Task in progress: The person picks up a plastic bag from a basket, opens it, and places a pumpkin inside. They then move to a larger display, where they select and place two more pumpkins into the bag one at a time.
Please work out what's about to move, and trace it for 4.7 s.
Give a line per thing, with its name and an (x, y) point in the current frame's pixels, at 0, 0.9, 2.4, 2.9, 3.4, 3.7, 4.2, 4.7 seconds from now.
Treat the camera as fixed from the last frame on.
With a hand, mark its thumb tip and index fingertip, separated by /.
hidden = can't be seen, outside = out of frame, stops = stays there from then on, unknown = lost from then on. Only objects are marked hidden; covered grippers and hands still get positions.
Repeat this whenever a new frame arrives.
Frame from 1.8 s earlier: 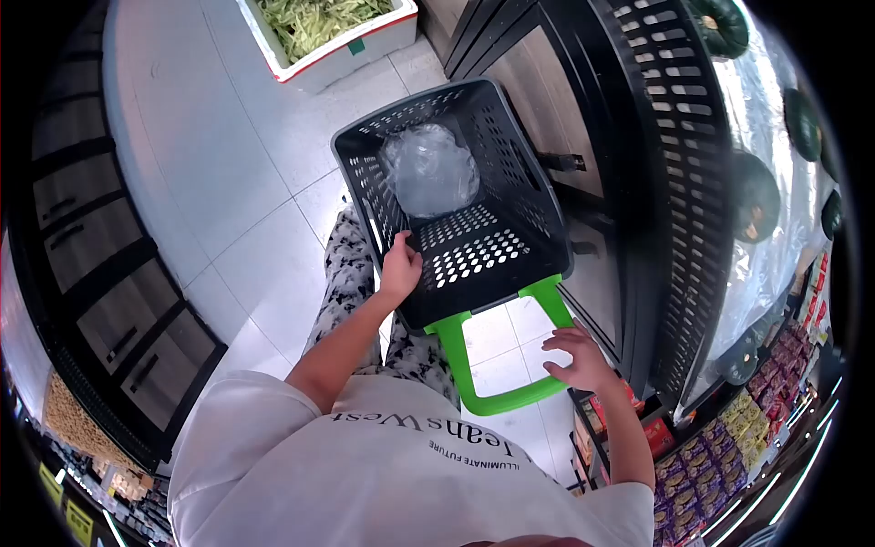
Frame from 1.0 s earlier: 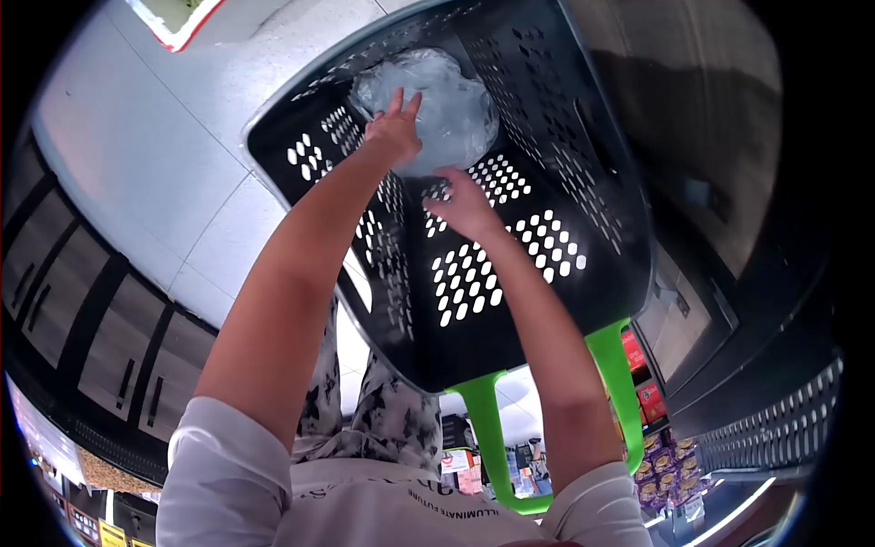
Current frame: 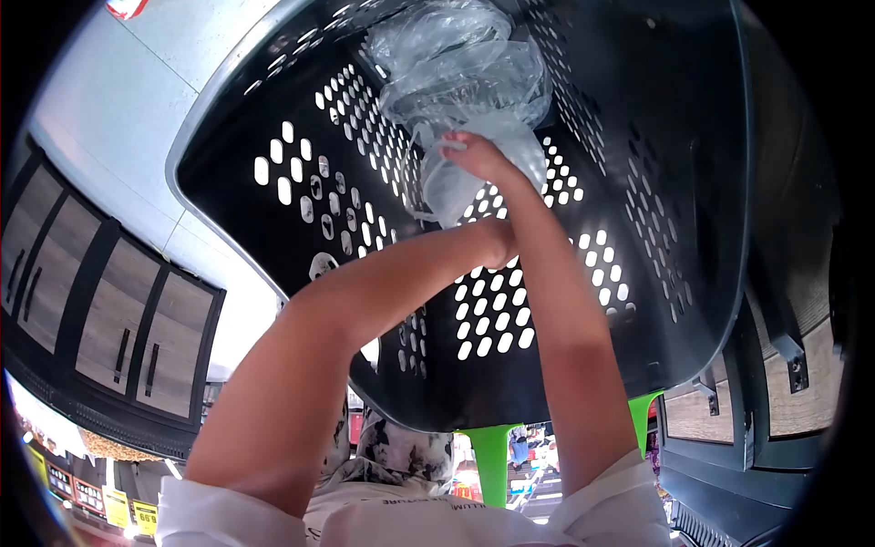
clear plastic bag: (479, 171) (491, 251) outside outside outside outside (713, 539) hidden
left hand: (505, 254)/(515, 248) (440, 280)/(447, 251) outside outside unknown
right hand: (435, 154)/(441, 138) (453, 242)/(467, 230) outside outside outside outside (712, 536)/(736, 522) unknown

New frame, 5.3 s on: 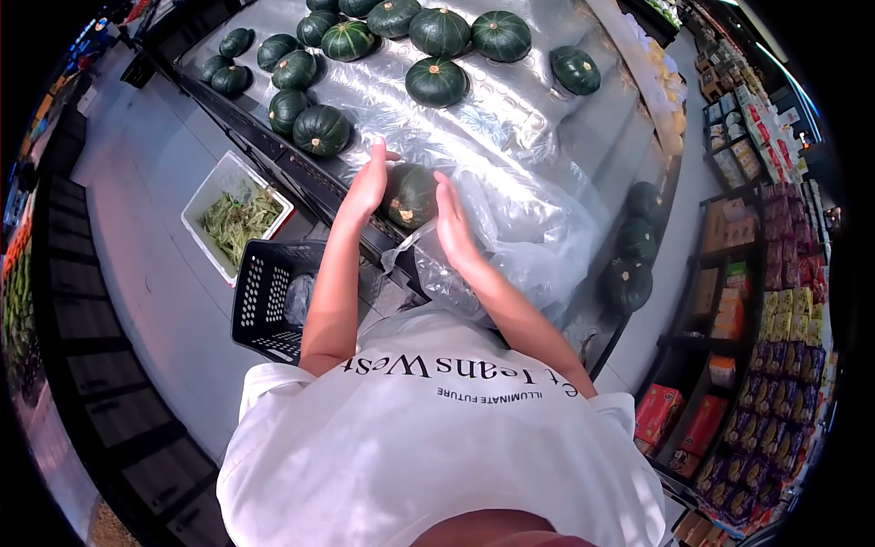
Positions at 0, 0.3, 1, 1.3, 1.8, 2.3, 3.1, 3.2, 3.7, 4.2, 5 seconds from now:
clear plastic bag: (509, 246) (509, 246) (509, 246) (509, 246) (509, 246) (509, 246) (471, 292) (465, 295) (477, 290) (485, 288) (485, 288)
green pumpkin: (409, 196) (406, 194) (520, 176) (513, 236) (481, 269) (474, 263) (474, 268) (470, 271) (491, 270) stops
left hand: (377, 138)/(398, 158) (377, 133)/(406, 156) (499, 121)/(518, 143) (524, 186)/(525, 205) (510, 256)/(513, 234) (492, 258)/(499, 225) (486, 254)/(487, 228) (490, 265)/(489, 233) (484, 204)/(481, 210) (664, 235)/(650, 240) (649, 240)/(631, 268)
right hand: (444, 184)/(436, 173) (436, 183)/(438, 166) (552, 164)/(556, 138) (556, 209)/(548, 196) (509, 267)/(518, 241) (523, 293)/(534, 273) (512, 308)/(515, 303) (501, 330)/(502, 325) (568, 303)/(575, 285) (672, 306)/(673, 295) (653, 294)/(663, 284)

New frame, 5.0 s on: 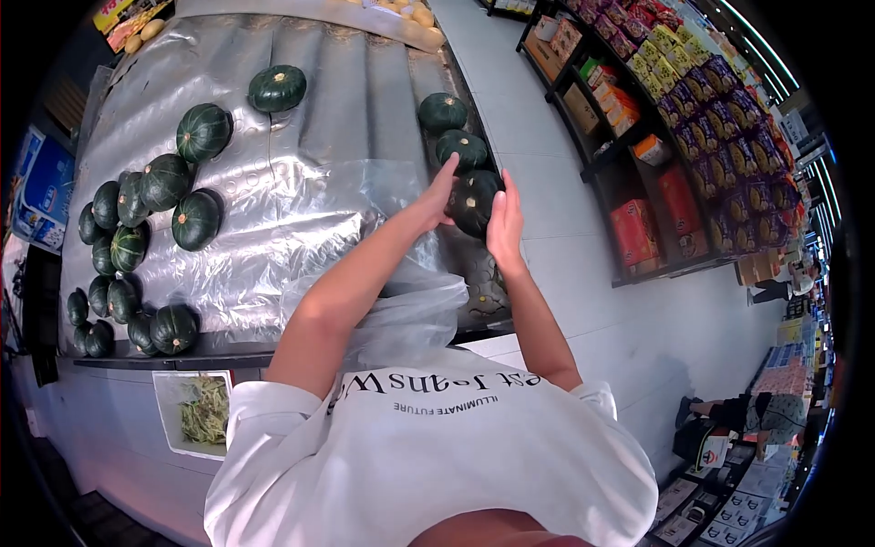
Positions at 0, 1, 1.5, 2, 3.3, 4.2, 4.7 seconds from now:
large dark green pumpkin: (476, 202) (349, 299) (303, 278) (310, 259) (279, 189) stops
green pumpkin: (197, 219) (197, 219) (197, 219) (197, 219) (197, 219) (199, 237) (211, 276)
left hand: (456, 151)/(472, 183) (291, 284)/(318, 281) (249, 280)/(266, 263) (254, 259)/(268, 248) (238, 183)/(249, 177) (154, 254)/(173, 234) (180, 269)/(200, 257)
right hand: (502, 192)/(507, 171) (358, 238)/(334, 229) (298, 216)/(285, 227) (316, 195)/(296, 203) (286, 140)/(288, 127) (196, 201)/(200, 193) (200, 268)/(209, 238)

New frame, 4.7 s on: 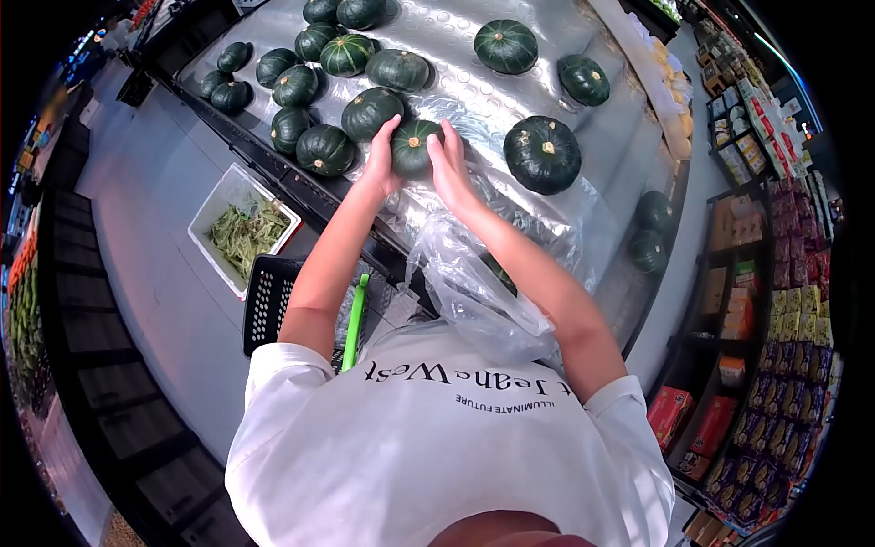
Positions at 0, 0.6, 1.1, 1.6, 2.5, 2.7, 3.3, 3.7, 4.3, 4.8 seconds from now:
clear plastic bag: (479, 294) (479, 294) (479, 294) (479, 294) (478, 281) stops
green pumpkin: (416, 149) (504, 204) (460, 224) (499, 242) hidden hidden hidden hidden hidden hidden
gray-green pumpkin: (399, 70) (399, 70) (399, 70) (399, 70) (399, 70) (399, 70) (399, 70) (405, 70) (434, 54) (520, 189)
left hand: (399, 117)/(422, 126) (490, 170)/(492, 171) (446, 205)/(441, 193) (482, 229)/(479, 204) (426, 144)/(460, 176) (409, 138)/(446, 165) (415, 82)/(376, 53) (408, 50)/(379, 50) (380, 35)/(407, 37) (510, 142)/(522, 172)
right hand: (431, 136)/(446, 122) (563, 178)/(534, 163) (492, 197)/(476, 185) (525, 203)/(509, 198) (505, 214)/(482, 203) (501, 215)/(477, 202) (511, 179)/(485, 144) (465, 73)/(445, 71) (511, 38)/(475, 22) (576, 154)/(533, 138)

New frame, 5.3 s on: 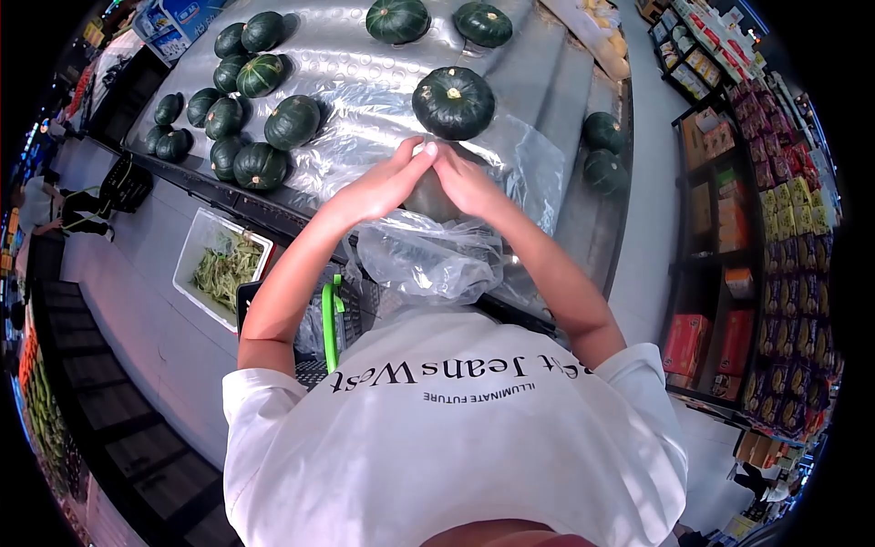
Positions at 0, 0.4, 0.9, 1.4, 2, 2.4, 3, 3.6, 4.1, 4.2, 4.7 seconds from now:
clear plastic bag: (431, 249) (431, 249) (431, 233) (438, 226) (460, 210) (453, 228) stops
gray-green pumpkin: (431, 191) (437, 186) (434, 186) (434, 186) (451, 184) stops
green pumpkin: (293, 122) (293, 122) (293, 122) (293, 122) (293, 122) (293, 122) (289, 123) (297, 125) (362, 96) (406, 111) (478, 153)
left hand: (430, 145)/(421, 140) (422, 154)/(421, 158) (400, 130)/(374, 155) (412, 125)/(392, 151) (414, 112)/(385, 135) (291, 127)/(301, 137) (265, 124)/(259, 129) (255, 123)/(274, 119) (270, 91)/(334, 73) (320, 86)/(379, 81) (454, 133)/(443, 112)
right hand: (434, 147)/(429, 145) (458, 150)/(446, 163) (485, 165)/(492, 155) (481, 167)/(484, 161) (548, 131)/(557, 126) (521, 104)/(529, 84) (297, 90)/(300, 92) (300, 90)/(300, 96) (403, 57)/(384, 36) (454, 79)/(440, 56) (522, 151)/(512, 123)

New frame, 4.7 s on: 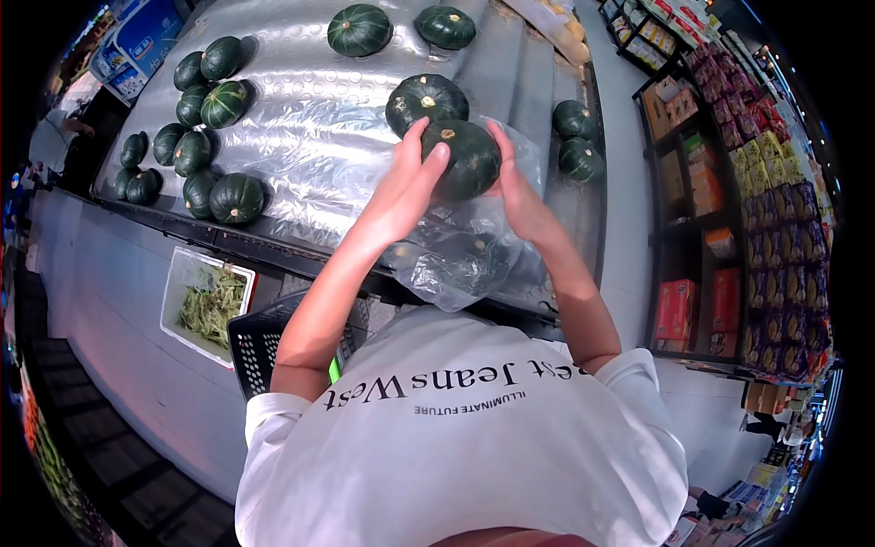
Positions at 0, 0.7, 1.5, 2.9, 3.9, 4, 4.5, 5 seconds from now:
clear plastic bag: (458, 246) (458, 246) (456, 239) (487, 315) (405, 463) (392, 465) (311, 466) (266, 453)
green pumpkin: (461, 160) (516, 211) (512, 212) (523, 348) hidden hidden hidden hidden
left hand: (441, 146)/(422, 123) (528, 209)/(500, 173) (443, 170)/(404, 173) (296, 482)/(359, 463) (351, 486)/(390, 483) (329, 492)/(367, 487) (222, 482)/(246, 476) (201, 459)/(204, 450)
right hand: (508, 155)/(491, 127) (552, 190)/(542, 168) (558, 193)/(558, 192) (640, 154)/(651, 154) (351, 492)/(354, 495) (328, 501)/(330, 505) (221, 494)/(220, 499) (197, 481)/(199, 485)

